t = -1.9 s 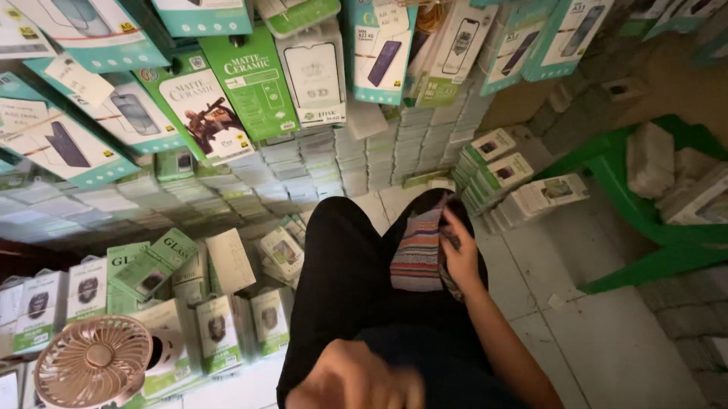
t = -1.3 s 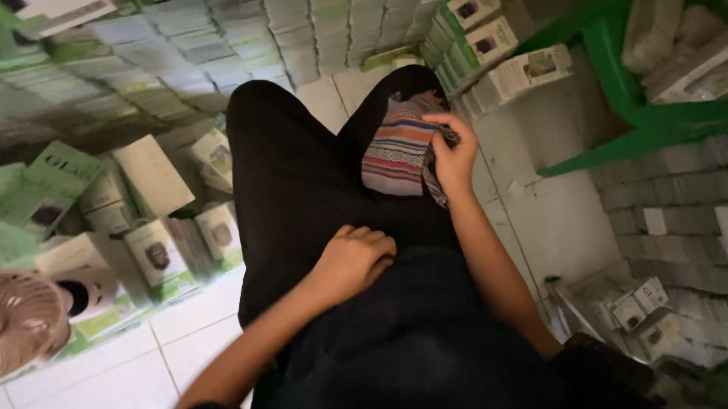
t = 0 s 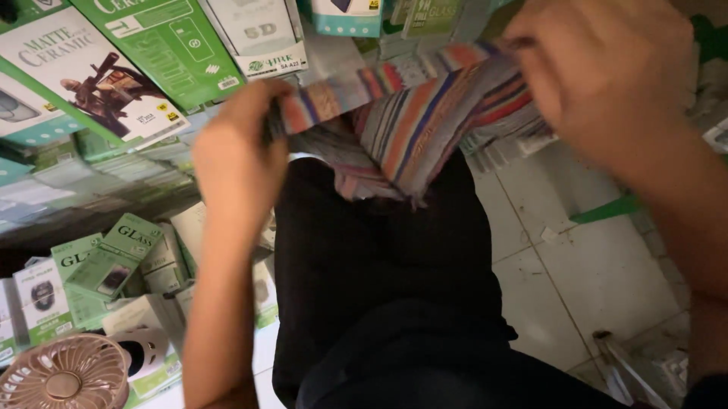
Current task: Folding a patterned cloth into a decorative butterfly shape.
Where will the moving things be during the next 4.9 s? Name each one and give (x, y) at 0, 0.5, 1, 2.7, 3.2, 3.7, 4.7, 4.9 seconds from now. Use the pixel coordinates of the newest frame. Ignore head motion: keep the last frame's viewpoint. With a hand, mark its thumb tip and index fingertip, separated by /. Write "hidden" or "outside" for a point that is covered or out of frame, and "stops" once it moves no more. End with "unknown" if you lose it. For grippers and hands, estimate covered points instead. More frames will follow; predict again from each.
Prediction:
striped patterned cloth: (400, 119) (351, 87) (364, 82) (453, 136) (520, 363) (450, 228) (478, 232) (468, 240)
left hand: (270, 131)/(280, 83) (171, 65)/(190, 47) (218, 59)/(221, 58) (208, 228)/(200, 220) (250, 204)/(239, 188) (369, 138)/(366, 139) (481, 168)/(480, 157) (500, 150)/(488, 135)
right hand: (540, 64)/(535, 58) (544, 41)/(563, 8) (575, 13)/(589, 24) unknown

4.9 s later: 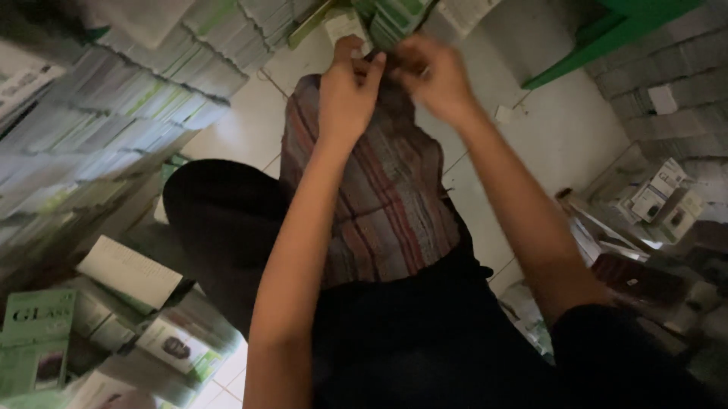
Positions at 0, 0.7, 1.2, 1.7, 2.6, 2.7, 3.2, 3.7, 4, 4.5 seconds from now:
striped patterned cloth: (378, 180) (380, 182) (379, 174) (374, 181) (365, 192) (364, 187) (364, 182) (361, 185) (361, 183) (368, 175)
left hand: (379, 60)/(360, 41) (367, 85)/(359, 55) (360, 69)/(349, 51) (340, 86)/(337, 54) (333, 123)/(303, 93) (330, 111)/(309, 77) (349, 99)/(347, 72) (373, 95)/(355, 68) (367, 107)/(346, 78) (361, 125)/(347, 107)
right hand: (395, 71)/(397, 46) (389, 84)/(386, 87) (387, 73)/(382, 60) (385, 63)/(392, 64) (406, 163)/(390, 152) (410, 146)/(398, 136) (407, 88)/(409, 83) (408, 90)/(409, 82) (392, 138)/(388, 130) (417, 124)/(412, 120)

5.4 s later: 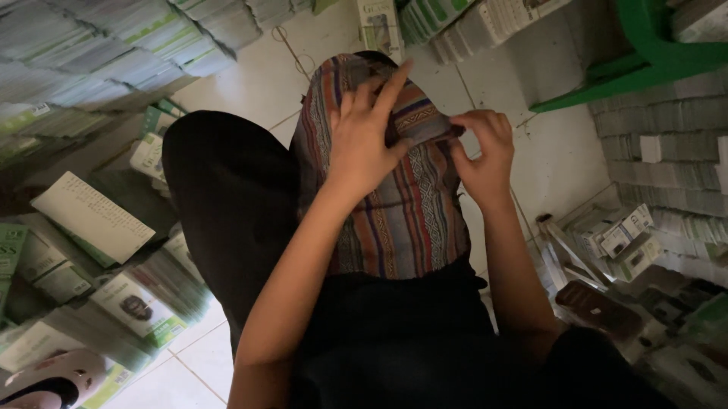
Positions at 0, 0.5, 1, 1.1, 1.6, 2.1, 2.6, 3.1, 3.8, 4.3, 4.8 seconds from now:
striped patterned cloth: (384, 176) (384, 177) (379, 181) (377, 177) (370, 173) (382, 175) (382, 166) (372, 164) (375, 157) (386, 167) (386, 175)
left hand: (403, 148)/(404, 67) (410, 152)/(385, 66) (358, 109)/(345, 57) (327, 93)/(303, 72) (309, 94)/(308, 81) (373, 139)/(367, 112) (375, 149)/(375, 107) (375, 156)/(384, 133) (376, 159)/(380, 144) (383, 163)/(388, 141) (378, 160)/(382, 151)
right hand: (457, 139)/(455, 122) (457, 136)/(454, 121) (417, 151)/(408, 114) (427, 149)/(416, 117) (425, 143)/(421, 131) (414, 132)/(414, 123) (401, 134)/(401, 123) (403, 119)/(398, 106) (384, 25)/outside (461, 232)/(459, 211) (454, 211)/(454, 201)

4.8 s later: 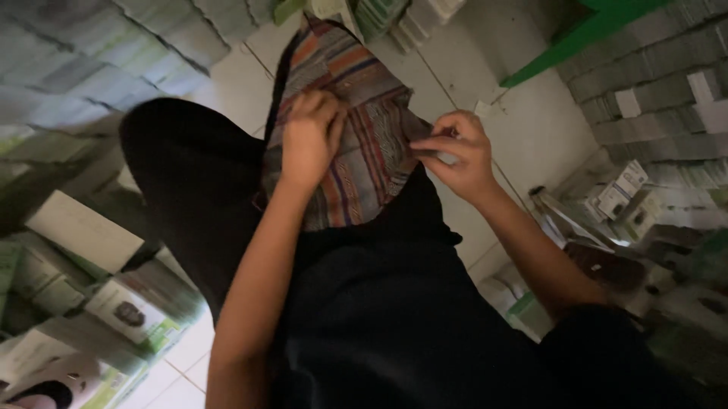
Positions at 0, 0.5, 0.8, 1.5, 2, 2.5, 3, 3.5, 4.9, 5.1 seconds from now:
striped patterned cloth: (347, 131) (335, 125) (333, 121) (332, 124) (338, 120) (342, 120) (341, 123) (351, 122) (341, 128) (337, 125)
left hand: (338, 118)/(339, 107) (349, 111)/(344, 106) (353, 115)/(348, 104) (357, 118)/(356, 100) (359, 116)/(354, 104) (352, 121)/(358, 108) (349, 117)/(350, 105) (354, 126)/(359, 101) (368, 173)/(349, 167) (368, 200)/(348, 175)
right hand: (419, 158)/(416, 146) (368, 116)/(375, 102) (371, 106)/(371, 92) (390, 93)/(384, 80) (424, 107)/(417, 101) (429, 113)/(424, 103) (437, 98)/(435, 92) (454, 97)/(441, 77) (440, 96)/(447, 97) (434, 90)/(441, 91)

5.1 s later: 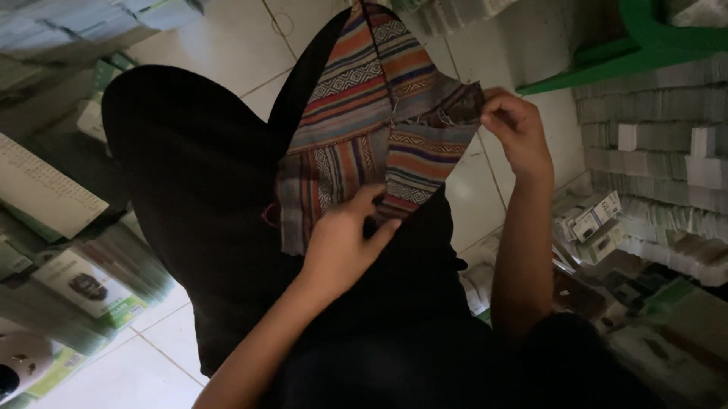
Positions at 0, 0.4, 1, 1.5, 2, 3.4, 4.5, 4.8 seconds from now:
left hand: (395, 222)/(377, 188) (361, 262)/(375, 236) (289, 238)/(300, 219) (291, 238)/(300, 224) (293, 240)/(297, 228) (404, 170)/(391, 135) (407, 179)/(377, 92) (324, 116)/(300, 92)
right hand: (480, 114)/(488, 118) (415, 168)/(417, 138) (475, 207)/(475, 197) (455, 238)/(449, 220) (457, 211)/(457, 201) (484, 88)/(479, 87) (477, 116)/(466, 97) (465, 153)/(460, 172)

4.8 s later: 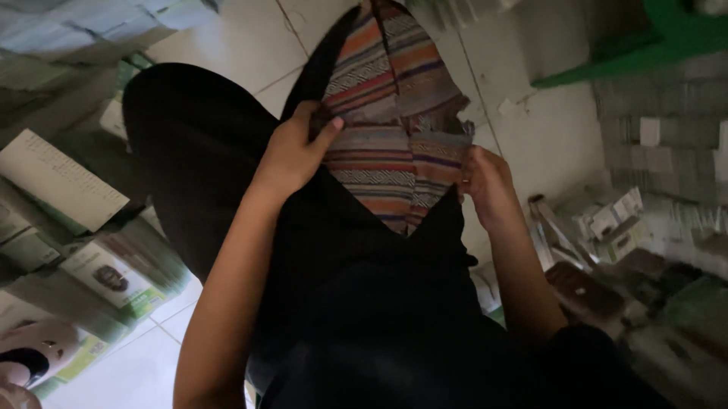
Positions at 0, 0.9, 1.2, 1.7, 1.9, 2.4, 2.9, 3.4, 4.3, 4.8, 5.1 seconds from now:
striped patterned cloth: (395, 120) (412, 120) (412, 121) (410, 124) (412, 121) (408, 122) (410, 126) (401, 136) (408, 137) stops
left hand: (335, 119)/(312, 97) (357, 178)/(340, 133) (411, 142)/(422, 112) (409, 134)/(417, 118) (408, 133)/(414, 119) (407, 142)/(422, 127) (404, 152)/(414, 141) (413, 154)/(410, 149) (420, 153)/(418, 146) stops
right hand: (478, 150)/(473, 170) (474, 129)/(488, 107) (435, 136)/(443, 125) (431, 132)/(439, 128) (437, 125)/(444, 122) (446, 127)/(449, 123) (454, 212)/(468, 218) (466, 94)/(448, 92) (490, 89)/(487, 84) (495, 93)/(492, 86) (487, 100)/(490, 89)

